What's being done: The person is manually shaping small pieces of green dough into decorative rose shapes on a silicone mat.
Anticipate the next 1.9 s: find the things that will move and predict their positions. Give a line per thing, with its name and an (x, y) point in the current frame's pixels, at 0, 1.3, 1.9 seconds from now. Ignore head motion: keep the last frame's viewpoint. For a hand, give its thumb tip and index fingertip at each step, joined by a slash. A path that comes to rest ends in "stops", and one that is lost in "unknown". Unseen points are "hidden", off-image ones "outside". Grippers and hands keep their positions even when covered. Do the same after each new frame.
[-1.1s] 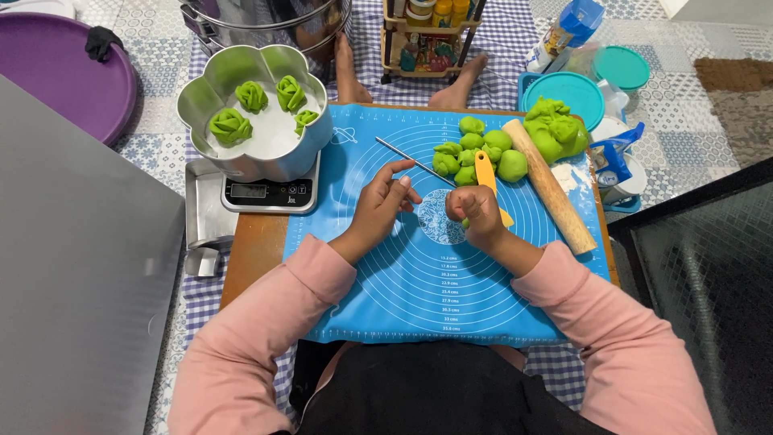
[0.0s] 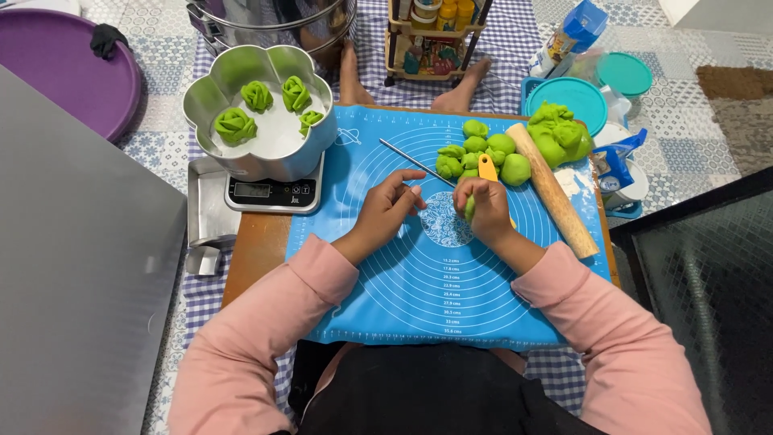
small piece of green dough: (469, 208) hidden (432, 239)
left hand: (417, 188)/(426, 176) (439, 220)/(438, 226) (414, 192)/(424, 185)
right hand: (489, 181)/(462, 210) (437, 220)/(418, 197) (411, 242)/(423, 248)

